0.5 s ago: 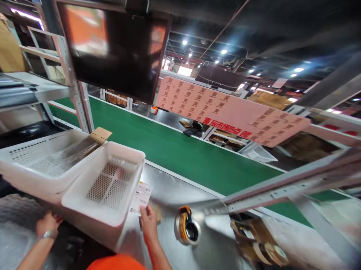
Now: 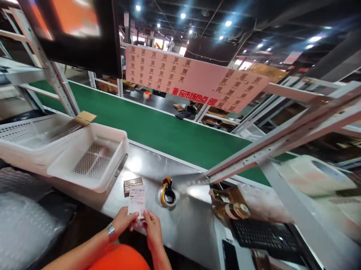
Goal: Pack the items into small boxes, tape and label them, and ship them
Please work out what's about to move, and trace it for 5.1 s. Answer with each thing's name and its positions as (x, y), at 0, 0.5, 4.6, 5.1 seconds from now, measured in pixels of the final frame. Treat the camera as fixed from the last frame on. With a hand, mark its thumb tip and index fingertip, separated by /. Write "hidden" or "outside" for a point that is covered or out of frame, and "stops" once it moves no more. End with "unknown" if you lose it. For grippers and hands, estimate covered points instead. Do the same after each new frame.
white shipping label: (137, 201) (134, 207) (135, 189) (138, 188)
left hand: (144, 212)/(138, 217) (139, 222)/(134, 222) (132, 189)/(136, 184) (138, 191)/(138, 180)
right hand: (143, 208)/(137, 214) (141, 223)/(136, 226) (136, 189)/(138, 195) (137, 189)/(139, 195)

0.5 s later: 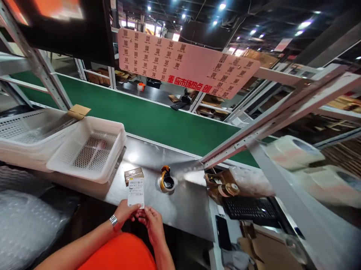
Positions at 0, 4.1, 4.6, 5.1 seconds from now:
white shipping label: (136, 193) (136, 179) (138, 178) (138, 173)
small cardboard box: (134, 176) (134, 176) (134, 176) (138, 170)
left hand: (142, 206)/(137, 206) (132, 179)/(136, 175) (138, 181)/(138, 171) (137, 179)/(137, 167)
right hand: (145, 206)/(140, 209) (136, 178)/(139, 184) (137, 179)/(140, 183) (140, 177)/(142, 181)

